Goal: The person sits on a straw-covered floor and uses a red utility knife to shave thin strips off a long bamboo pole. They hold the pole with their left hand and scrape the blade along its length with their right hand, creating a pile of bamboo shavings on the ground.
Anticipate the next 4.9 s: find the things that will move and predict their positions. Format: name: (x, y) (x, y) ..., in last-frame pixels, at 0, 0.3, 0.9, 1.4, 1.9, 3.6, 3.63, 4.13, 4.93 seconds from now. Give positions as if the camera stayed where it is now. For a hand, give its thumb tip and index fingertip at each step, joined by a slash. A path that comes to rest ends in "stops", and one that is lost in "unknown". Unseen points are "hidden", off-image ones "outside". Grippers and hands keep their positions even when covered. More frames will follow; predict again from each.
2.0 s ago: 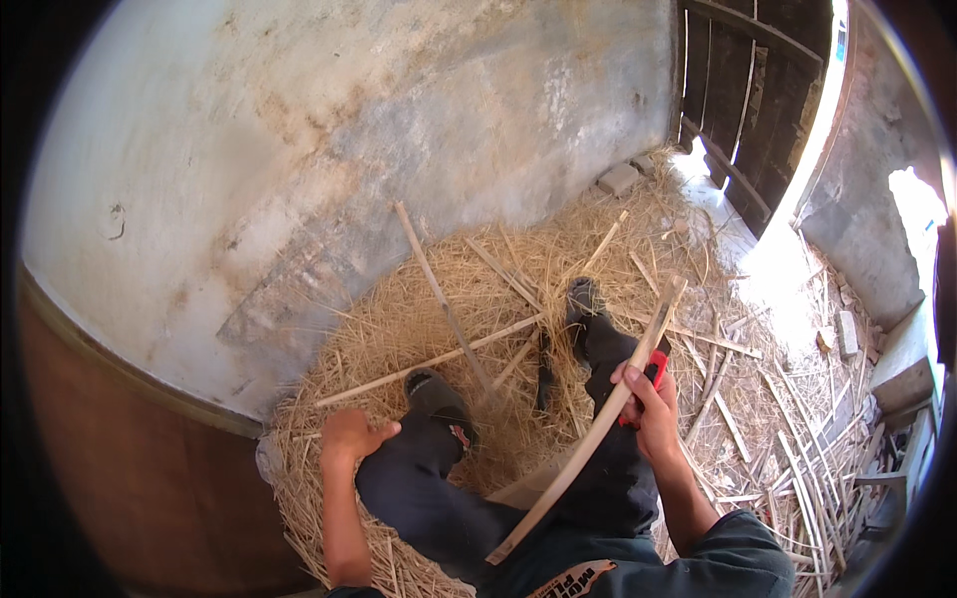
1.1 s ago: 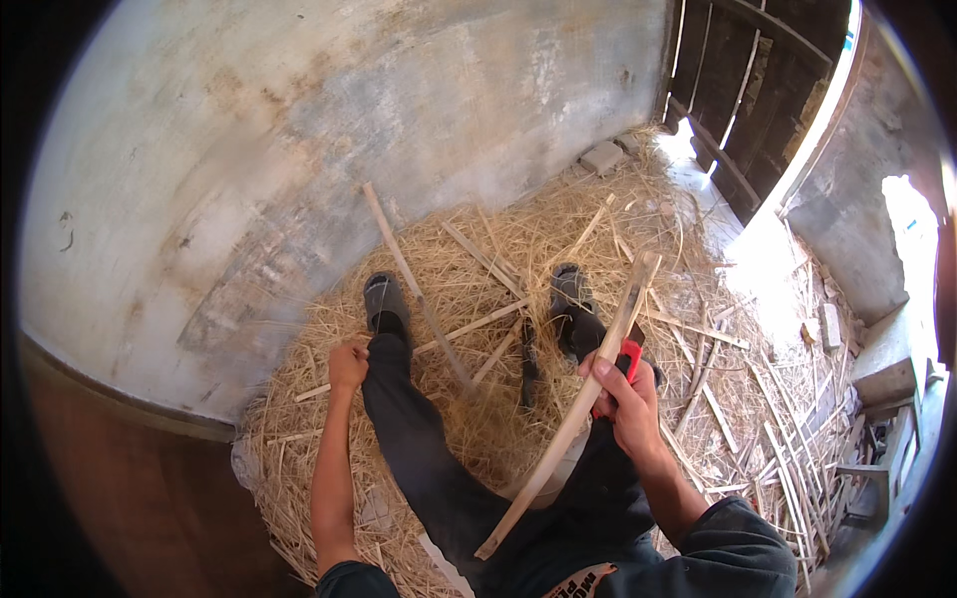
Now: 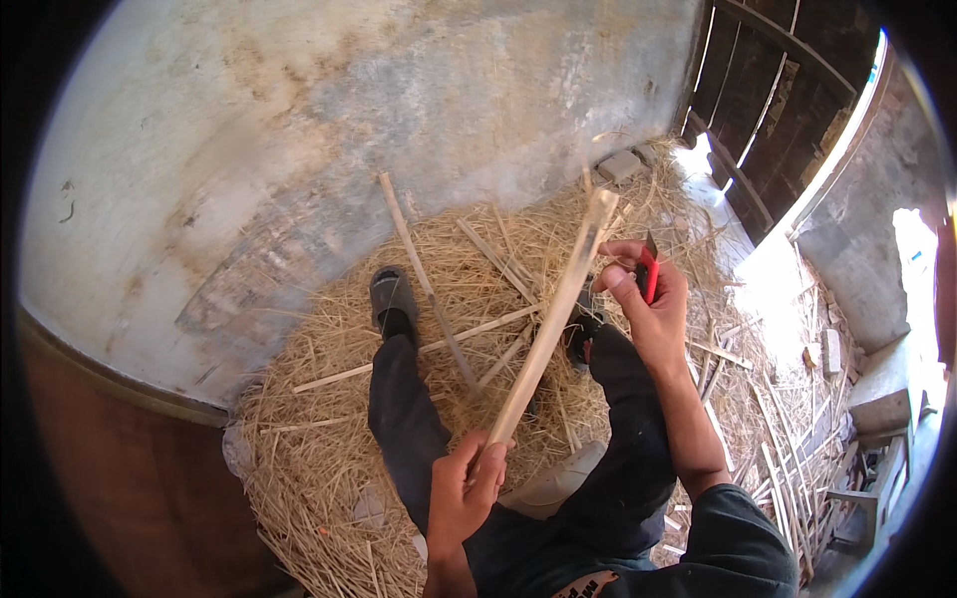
long split bamboo strip: (544, 344) (543, 345) (532, 365) (506, 389) (490, 343) (538, 372) (538, 373) (527, 376) (528, 330)
red utility knife: (648, 274) (653, 268) (649, 268) (629, 289) (581, 321) (597, 288) (597, 285) (598, 295) (529, 416)
left hand: (497, 444)/(510, 445) (496, 445)/(509, 449) (477, 459)/(488, 463) (438, 476)/(448, 484) (450, 442)/(479, 449) (497, 469)/(499, 449) (498, 470)/(499, 451) (489, 467)/(483, 449) (500, 448)/(485, 422)
right hand: (603, 272)/(603, 249) (598, 273)/(599, 258) (602, 281)/(598, 277) (585, 319)/(575, 309) (583, 335)/(578, 320) (587, 294)/(597, 275) (588, 292)/(597, 273) (604, 283)/(582, 302) (524, 434)/(527, 399)

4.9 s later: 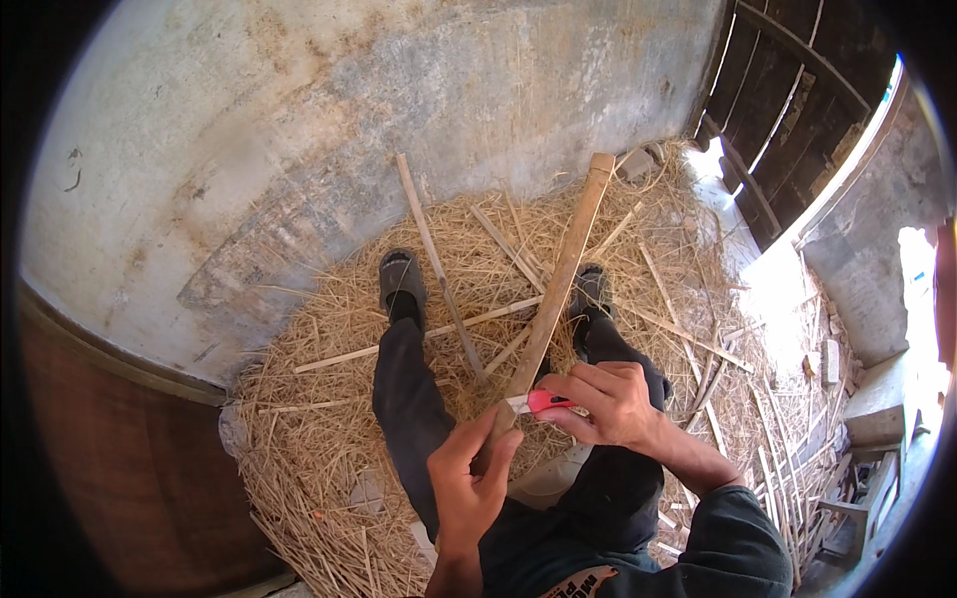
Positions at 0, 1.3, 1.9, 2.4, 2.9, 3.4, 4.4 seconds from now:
long split bamboo strip: (549, 314) (548, 373) (534, 342) (548, 316) (549, 317) (554, 356) (508, 364)
red utility knife: (547, 401) (628, 273) (590, 326) (541, 398) (547, 390) (611, 295) (624, 322)
left hand: (516, 432)/(501, 406) (509, 474)/(502, 452) (497, 437)/(517, 427) (509, 425)/(519, 408) (516, 422)/(514, 401) (517, 452)/(513, 432) (489, 441)/(468, 419)
right hand: (540, 419)/(546, 383) (620, 278)/(628, 270) (580, 336)/(580, 322) (535, 412)/(540, 384) (540, 402)/(545, 377) (600, 303)/(608, 287) (585, 325)/(584, 285)

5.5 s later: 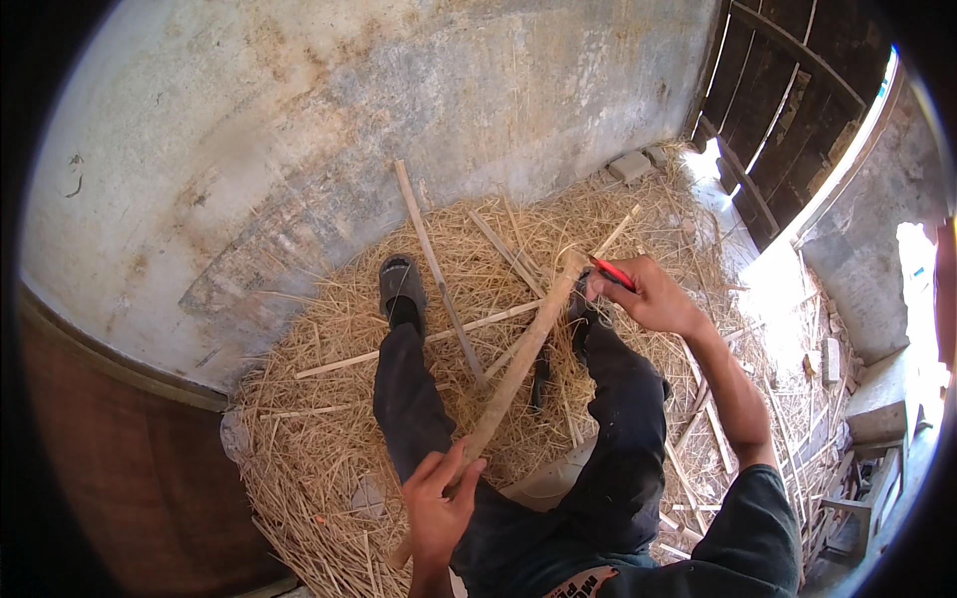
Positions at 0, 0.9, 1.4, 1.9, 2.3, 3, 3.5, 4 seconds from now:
long split bamboo strip: (507, 389) (443, 336) (538, 330) (541, 321) (541, 318) (535, 327) (533, 344) (543, 374)
red utility knife: (615, 274) (730, 204) (613, 333) (590, 340) (560, 387) (558, 379) (562, 366) (611, 286)
left hand: (482, 464)/(466, 438) (430, 436)/(459, 425) (496, 428)/(531, 422) (514, 430)/(532, 431) (513, 429)/(531, 435) (511, 433)/(523, 451) (510, 443)/(523, 462) (513, 468)/(525, 489)
right hand: (596, 290)/(593, 295) (710, 206)/(707, 199) (574, 347)/(560, 323) (555, 362)/(555, 328) (552, 407)/(554, 369) (553, 394)/(556, 364) (565, 365)/(572, 340) (600, 295)/(604, 274)

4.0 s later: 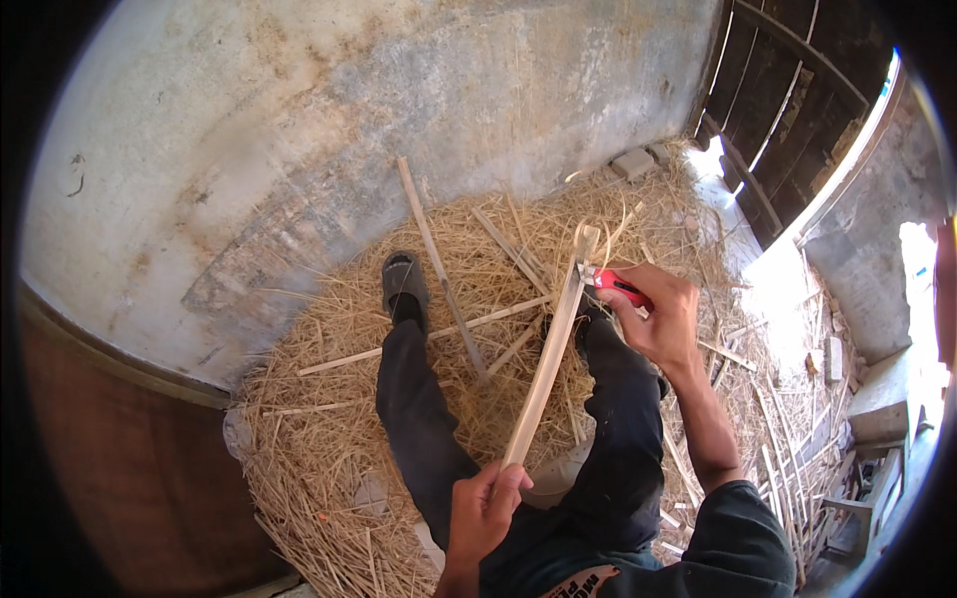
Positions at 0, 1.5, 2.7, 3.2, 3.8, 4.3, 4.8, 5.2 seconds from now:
long split bamboo strip: (546, 371) (535, 370) (536, 378) (523, 369) (548, 312) (552, 309) (542, 319) (558, 357)
red utility knife: (615, 283) (599, 301) (624, 271) (729, 216) (607, 361) (566, 385) (560, 380) (634, 274)
left hand: (516, 466)/(527, 486) (506, 457)/(516, 473) (497, 462)/(498, 468) (485, 459)/(496, 474) (511, 417)/(523, 434) (517, 418)/(529, 439) (510, 419)/(522, 447) (518, 457)/(525, 482)
right hand: (603, 292)/(607, 271) (592, 286)/(584, 261) (618, 283)/(605, 267) (697, 222)/(699, 211) (600, 371)/(605, 342) (554, 405)/(568, 366) (552, 399)/(565, 365) (622, 279)/(632, 265)

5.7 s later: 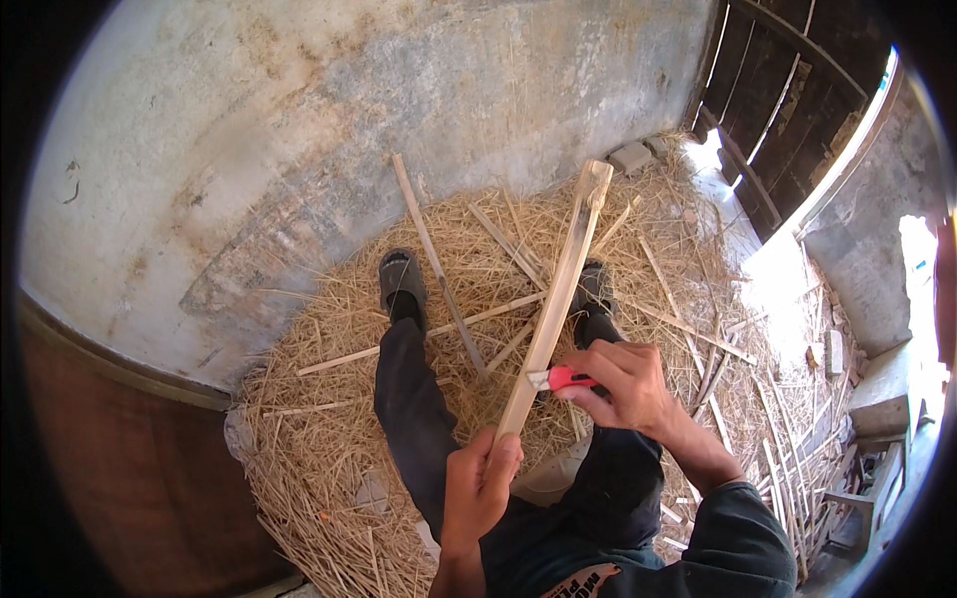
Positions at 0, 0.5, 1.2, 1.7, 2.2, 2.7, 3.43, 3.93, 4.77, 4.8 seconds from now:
long split bamboo strip: (546, 332) (545, 331) (547, 360) (538, 361) (538, 367) (512, 367) (548, 320) (543, 327) (556, 353) (554, 353)
red utility knife: (567, 378) (573, 358) (608, 275) (618, 287) (622, 270) (684, 230) (567, 383) (564, 374) (608, 310) (601, 327)
left hand: (510, 436)/(517, 459) (511, 437)/(518, 464) (507, 456)/(514, 483) (507, 442)/(509, 466) (507, 449)/(505, 463) (483, 446)/(489, 468) (517, 423)/(523, 430) (523, 423)/(516, 435) (516, 444)/(520, 461) (516, 442)/(520, 462)
right hand: (556, 394)/(565, 364) (562, 370)/(572, 348) (621, 270)/(594, 292) (609, 283)/(608, 250) (608, 277)/(608, 265) (654, 241)/(656, 229) (558, 404)/(564, 364) (556, 388)/(566, 360) (600, 327)/(592, 312) (589, 344)/(586, 324)

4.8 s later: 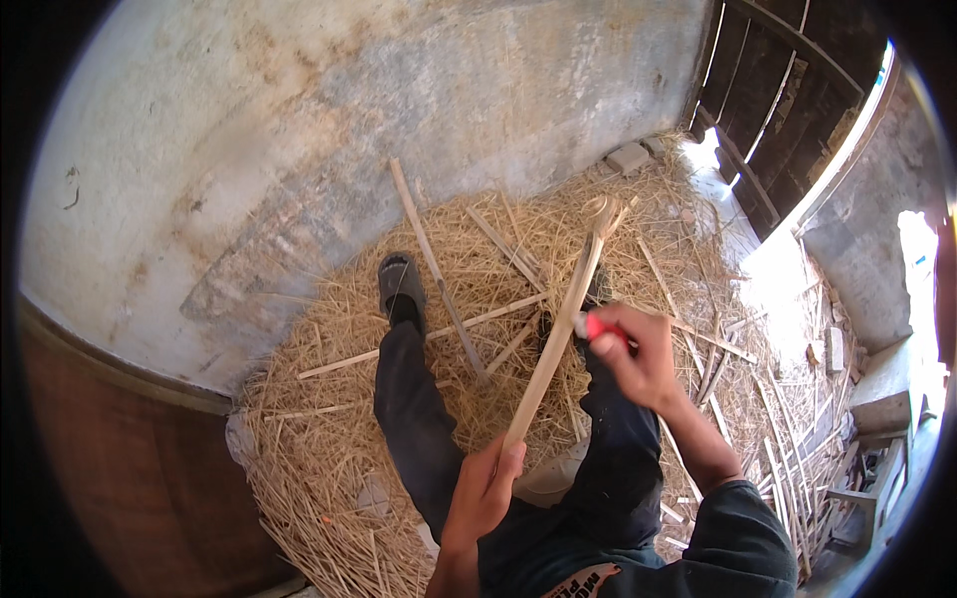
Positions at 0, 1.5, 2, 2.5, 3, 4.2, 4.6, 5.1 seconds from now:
long split bamboo strip: (552, 354) (555, 369) (540, 362) (541, 366) (540, 368) (510, 373) (487, 320) (545, 303)
red utility knife: (598, 327) (622, 289) (594, 324) (619, 283) (613, 288) (705, 254) (727, 254) (572, 385)
left hand: (514, 442)/(519, 462) (515, 458)/(513, 471) (514, 446)/(504, 460) (515, 444)/(494, 462) (512, 446)/(492, 460) (476, 449)/(468, 458) (468, 423)/(481, 425) (516, 416)/(526, 402)
right hand: (585, 344)/(583, 325) (608, 295)/(617, 277) (594, 335)/(580, 330) (610, 287)/(621, 243) (599, 292)/(605, 278) (680, 272)/(671, 289) (710, 260)/(727, 243) (560, 406)/(562, 362)

